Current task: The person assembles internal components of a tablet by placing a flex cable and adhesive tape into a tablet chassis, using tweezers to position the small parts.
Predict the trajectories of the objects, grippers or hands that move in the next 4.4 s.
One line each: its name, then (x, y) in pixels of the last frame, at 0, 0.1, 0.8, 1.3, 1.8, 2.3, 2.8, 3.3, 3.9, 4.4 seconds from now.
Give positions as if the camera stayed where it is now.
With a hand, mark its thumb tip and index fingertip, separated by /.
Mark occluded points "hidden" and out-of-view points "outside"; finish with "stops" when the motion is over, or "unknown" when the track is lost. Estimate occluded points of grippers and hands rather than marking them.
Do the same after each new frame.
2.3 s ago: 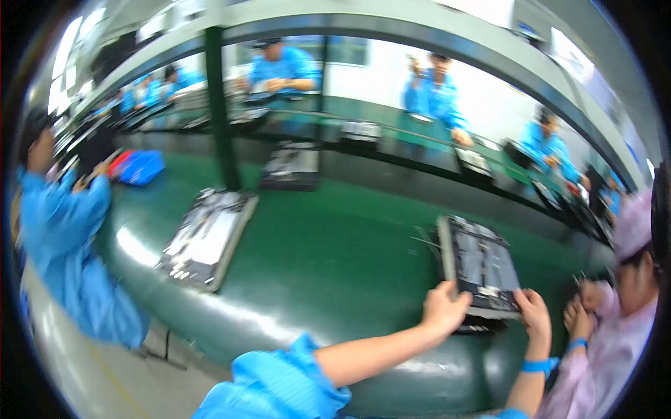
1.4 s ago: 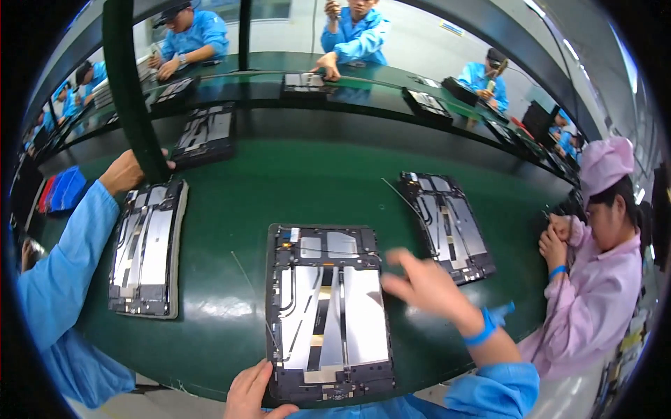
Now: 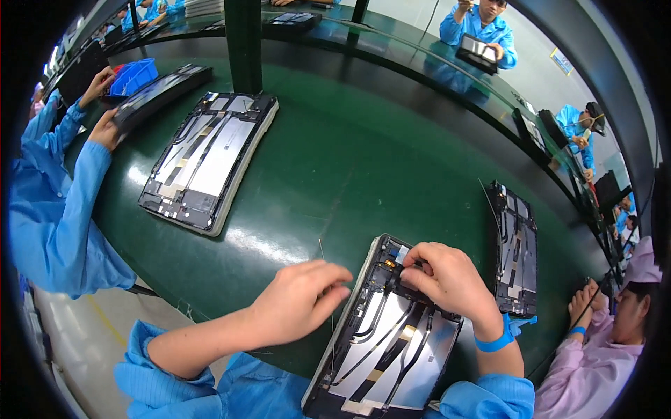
open tablet chassis with flex cables: (388, 335) (388, 335) (387, 332) (388, 329) (391, 328) (392, 327) (394, 332) (394, 330) (400, 332) (404, 331)
thin black tweezers: hidden hidden hidden hidden (422, 279) (423, 280) (422, 276) (401, 295) (395, 300) (390, 297)
left hand: (345, 297)/(341, 288) (350, 276)/(348, 266) (360, 288)/(356, 276) (367, 293)/(356, 278) (363, 295)/(353, 280) (362, 294)/(354, 278) (364, 293)/(357, 279) (365, 291)/(354, 269) (371, 286)/(417, 246) (370, 284)/(420, 235)
right hand: (409, 270)/(413, 262) (400, 278)/(409, 267) (421, 283)/(420, 278) (410, 282)/(417, 278) (409, 283)/(417, 278) (413, 284)/(419, 279) (407, 283)/(418, 283) (401, 304)/(410, 306) (398, 306)/(404, 309) (397, 305)/(403, 306)

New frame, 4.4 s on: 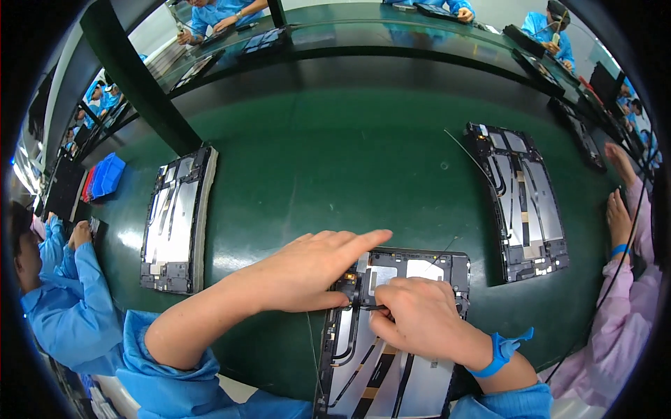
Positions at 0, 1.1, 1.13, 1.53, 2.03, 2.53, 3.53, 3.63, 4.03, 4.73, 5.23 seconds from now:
thin black tweezers: (371, 307) (415, 295) (416, 295) (431, 290) hidden hidden hidden hidden hidden hidden hidden
left hand: (343, 300)/(382, 231) (411, 331)/(371, 313) (407, 331)/(369, 313) (423, 342)/(377, 284) (429, 352)/(423, 309) (423, 356)/(434, 319) (430, 350)/(432, 301) (430, 349)/(433, 300) (429, 350)/(432, 297) (433, 354)/(439, 306) (441, 354)/(447, 305)
right hand: (380, 315)/(391, 312) (431, 287)/(444, 286) (430, 287)/(443, 286) (429, 300)/(440, 297) (455, 306)/(463, 304) (453, 313)/(466, 312) (451, 298)/(457, 286) (450, 300)/(460, 288) (452, 301)/(468, 291) (453, 278)/(468, 272) (428, 273)/(448, 258)

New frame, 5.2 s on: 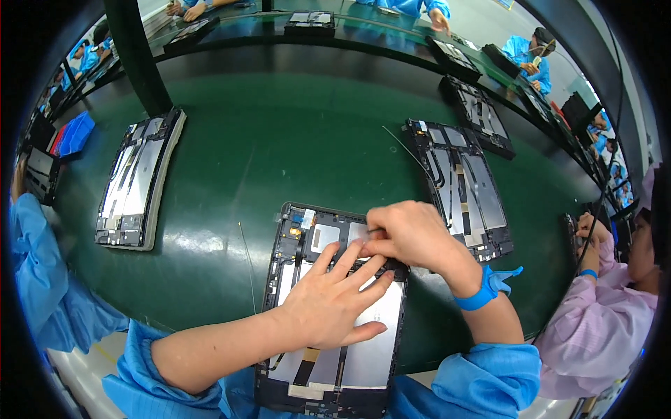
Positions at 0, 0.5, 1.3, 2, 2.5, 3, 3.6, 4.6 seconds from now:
open tablet chassis with flex cables: (335, 309) (347, 306) (333, 305) (329, 310) (327, 308) (329, 309) (333, 309) (305, 350)
thin black tweezers: hidden (413, 266) hidden hidden hidden hidden hidden (253, 296)
left hand: (380, 326)/(384, 276) (393, 324)/(391, 270) (379, 337)/(380, 277) (380, 332)/(378, 272) (379, 332)/(379, 273) (379, 335)/(378, 272) (382, 335)/(380, 272) (266, 390)/(257, 364)
right hand: (366, 244)/(386, 231) (422, 273)/(426, 266) (406, 287)/(420, 284) (405, 278)/(421, 276) (402, 288)/(408, 286) (412, 282)/(428, 283) (413, 290)/(419, 289) (274, 319)/(267, 305)

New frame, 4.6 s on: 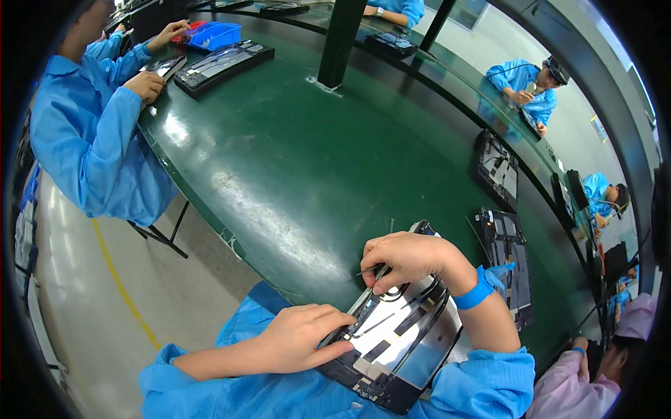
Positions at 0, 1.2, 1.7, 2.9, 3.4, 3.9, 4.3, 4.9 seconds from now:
open tablet chassis with flex cables: (396, 325) (404, 320) (404, 320) (410, 319) (407, 315) (403, 317) (407, 314) (406, 313)
thin black tweezers: (367, 271) (385, 305) (389, 285) (421, 277) (419, 249) (415, 243) (408, 240) hidden
left hand: (350, 346)/(350, 323) (340, 355)/(350, 332) (357, 350)/(366, 319) (359, 348)/(372, 310) (358, 347)/(371, 311) (399, 269)/(389, 255) (394, 268)/(385, 255) (401, 268)/(393, 256)
right hand: (377, 295)/(373, 283) (378, 315)/(376, 307) (384, 300)/(387, 292) (405, 288)/(408, 281) (411, 263)/(416, 259) (407, 263)/(412, 260) (406, 261)/(408, 257) (432, 291)/(435, 283)

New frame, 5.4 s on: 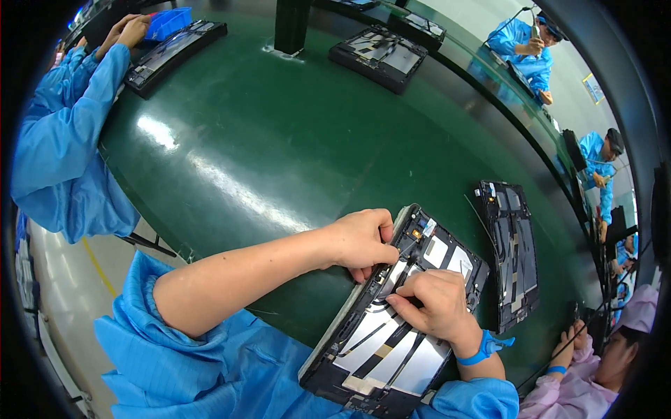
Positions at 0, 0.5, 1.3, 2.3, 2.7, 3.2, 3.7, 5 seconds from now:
open tablet chassis with flex cables: (396, 318) (397, 316) (395, 317) (394, 320) (395, 320) (400, 317) (406, 317) (236, 99)
right hand: (391, 299)/(405, 296) (390, 299)/(407, 297) (391, 296)/(409, 294) (430, 251)/(442, 228) (409, 253)/(419, 248) (406, 252)/(415, 246) (400, 252)/(410, 244) (416, 172)/(428, 177)

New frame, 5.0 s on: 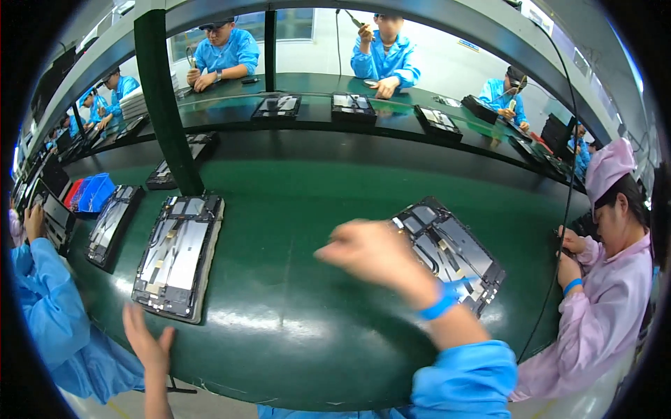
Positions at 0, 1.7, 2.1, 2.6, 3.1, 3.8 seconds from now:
open tablet chassis with flex cables: (449, 255) (374, 356) (368, 358) stops
left hand: (171, 332)/(142, 306) outside/(330, 406) (332, 393)/(324, 372) (316, 303)/(314, 307) (333, 323)/(319, 317) (333, 330)/(327, 316)
right hand: (332, 255)/(348, 249) (408, 309)/(416, 277) (373, 300)/(372, 286) (362, 302)/(363, 293) stops

